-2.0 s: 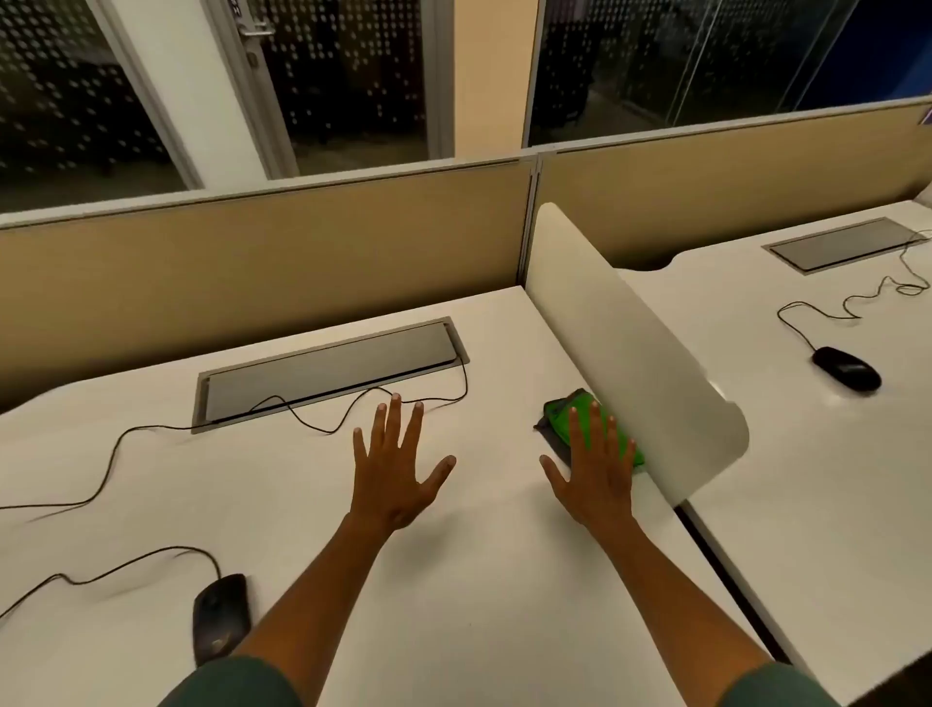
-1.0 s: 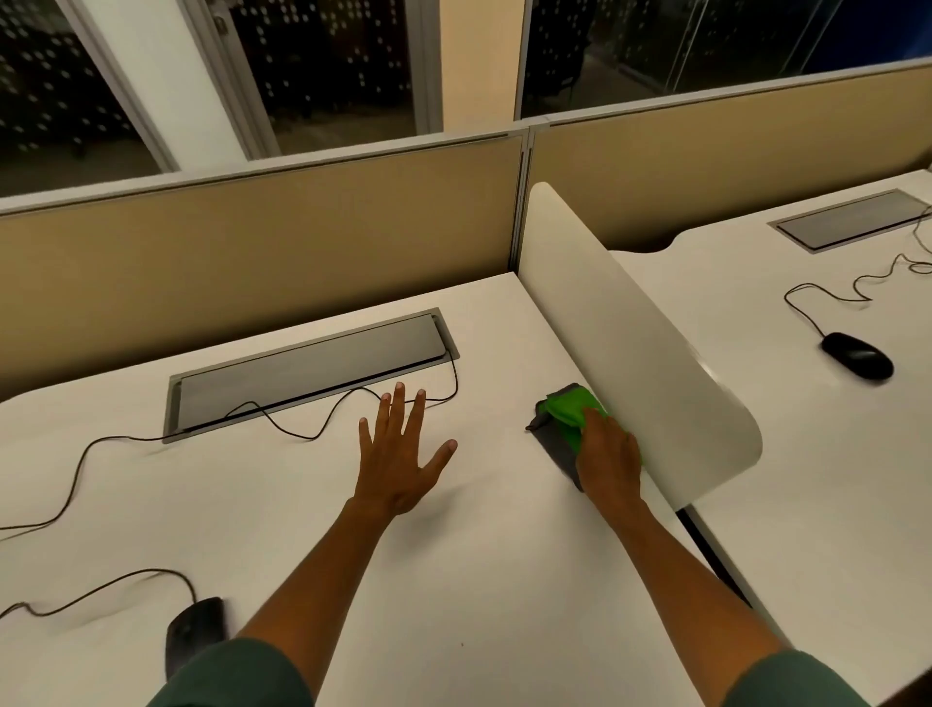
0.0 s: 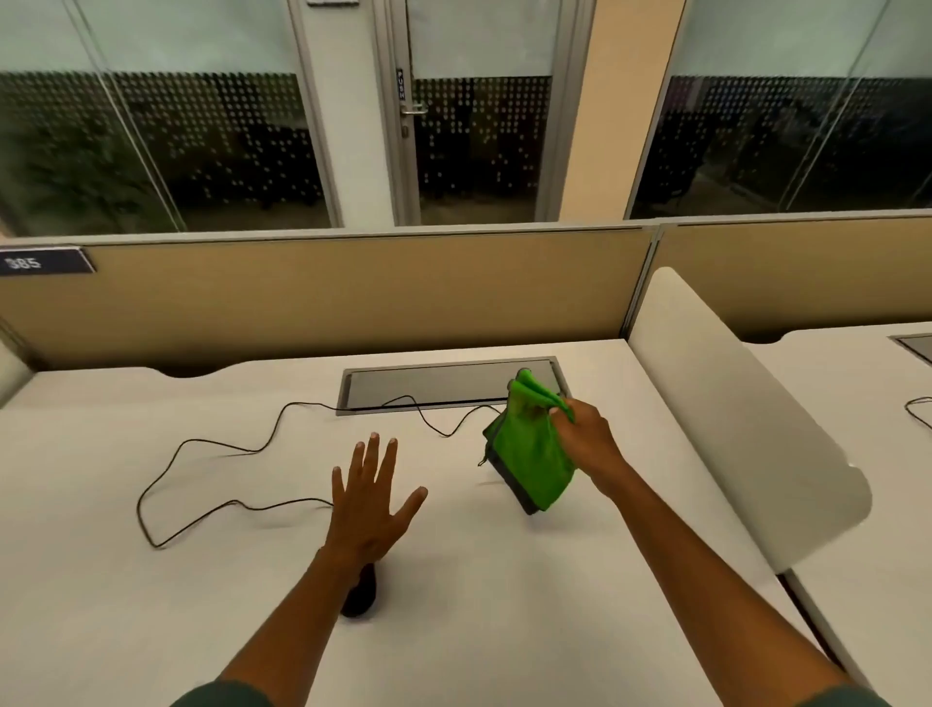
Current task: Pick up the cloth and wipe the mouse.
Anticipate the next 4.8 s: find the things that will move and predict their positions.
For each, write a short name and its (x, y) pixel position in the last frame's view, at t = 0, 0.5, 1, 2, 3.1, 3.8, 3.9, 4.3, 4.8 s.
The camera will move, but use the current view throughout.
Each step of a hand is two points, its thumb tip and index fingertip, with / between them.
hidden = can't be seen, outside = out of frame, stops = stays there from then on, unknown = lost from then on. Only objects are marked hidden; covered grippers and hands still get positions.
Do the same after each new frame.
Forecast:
green cloth with grey edging: (530, 443) (452, 479) (382, 533) (390, 549) (393, 562) (393, 563) (392, 563) (400, 553) (393, 524)
left hand: (421, 490)/(387, 438) (323, 577)/(294, 510) (335, 632)/(313, 531) (335, 589)/(338, 526) (354, 619)/(337, 534) stops
right hand: (557, 406)/(545, 406) (464, 448)/(463, 445) (352, 559)/(359, 527) (320, 582)/(329, 538) (357, 626)/(353, 595) (328, 621)/(344, 588) (336, 618)/(343, 582) (369, 607)/(371, 573) (365, 543)/(364, 527)

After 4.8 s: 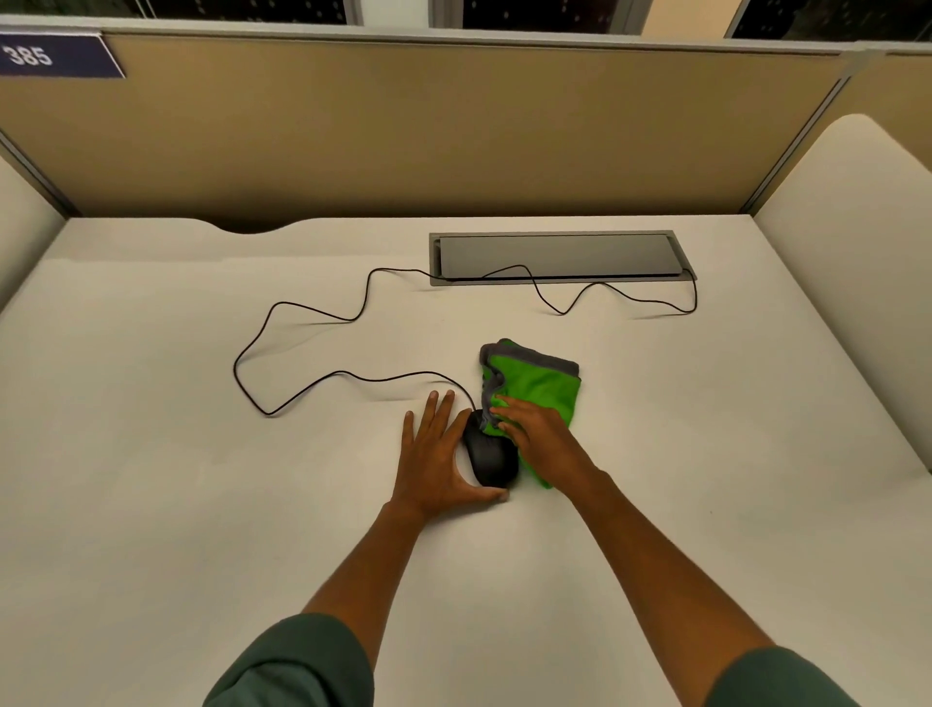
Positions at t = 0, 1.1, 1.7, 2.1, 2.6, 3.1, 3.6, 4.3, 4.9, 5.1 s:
green cloth with grey edging: (532, 402) (526, 429) (524, 410) (515, 430) (528, 439) (538, 435) (527, 383) (537, 420) (536, 418) (529, 400)
right hand: (506, 420)/(499, 404) (486, 489)/(476, 455) (472, 444)/(469, 404) (487, 500)/(476, 477) (504, 487)/(493, 473) (524, 493)/(515, 464) (533, 431)/(500, 401) (532, 476)/(503, 444) (500, 459)/(486, 423) (478, 416)/(471, 400)

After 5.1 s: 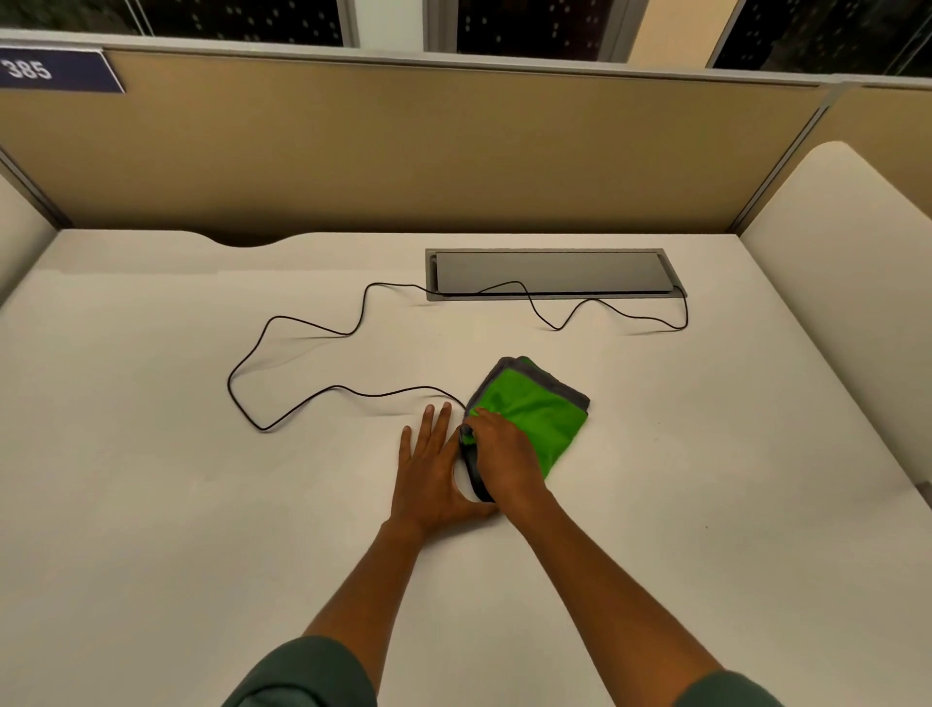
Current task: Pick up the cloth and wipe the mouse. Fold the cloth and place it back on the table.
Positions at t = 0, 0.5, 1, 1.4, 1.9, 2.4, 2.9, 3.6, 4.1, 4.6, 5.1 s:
green cloth with grey edging: (526, 415) (514, 423) (515, 451) (522, 452) (528, 441) (513, 397) (519, 432) (533, 461) (530, 470) (610, 473) (652, 483)
left hand: (504, 504)/(463, 414) (504, 505)/(461, 414) (499, 505)/(465, 416) (506, 507)/(466, 414) (507, 502)/(462, 420) (505, 505)/(463, 418) (506, 504)/(463, 417) (503, 513)/(460, 415) (511, 469)/(488, 443) (580, 463)/(569, 461) (620, 470)/(599, 435)
right hand: (475, 432)/(468, 415) (477, 471)/(461, 437) (481, 508)/(483, 492) (498, 508)/(498, 491) (508, 477)/(509, 458) (498, 426)/(486, 406) (511, 474)/(495, 444) (526, 517)/(533, 476) (566, 481)/(583, 454) (654, 486)/(669, 467) (717, 504)/(714, 476)

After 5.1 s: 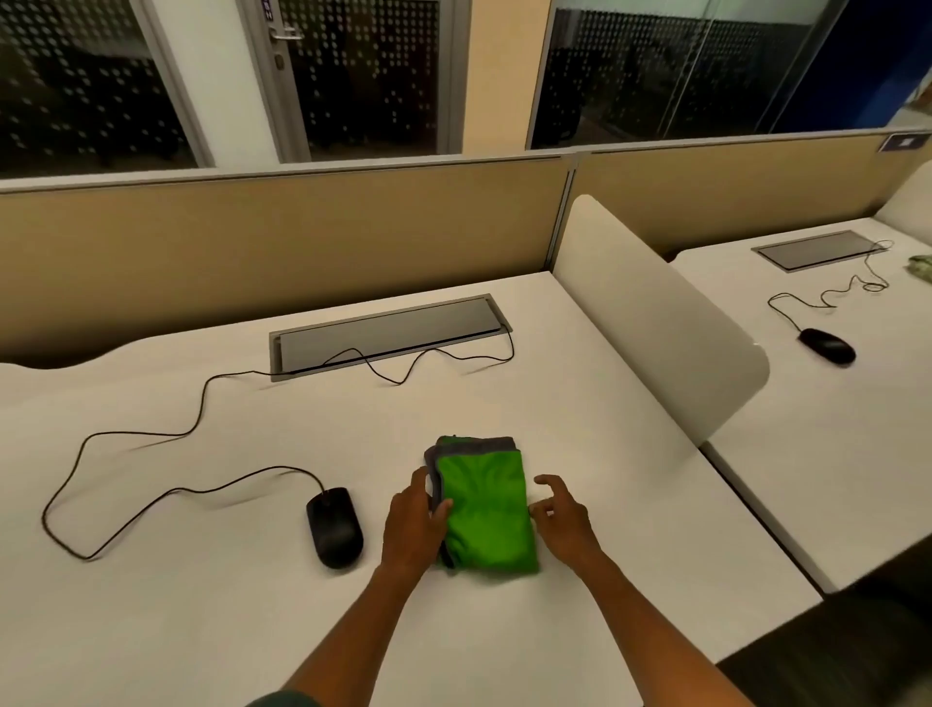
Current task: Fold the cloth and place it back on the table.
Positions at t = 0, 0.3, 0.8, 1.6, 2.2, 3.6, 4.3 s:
green cloth with grey edging: (482, 504) (482, 508) (484, 500) (487, 470) (489, 473) (474, 476) (510, 445)
left hand: (450, 501)/(432, 473) (464, 519)/(451, 477) (453, 478)/(453, 466) (455, 467)/(448, 436) (483, 461)/(479, 425) (430, 469)/(416, 430) (472, 417)/(445, 390)
right hand: (538, 507)/(533, 484) (507, 518)/(513, 487) (511, 502)/(501, 472) (515, 464)/(517, 442) (493, 463)/(503, 427) (479, 472)/(477, 447) (524, 420)/(518, 416)

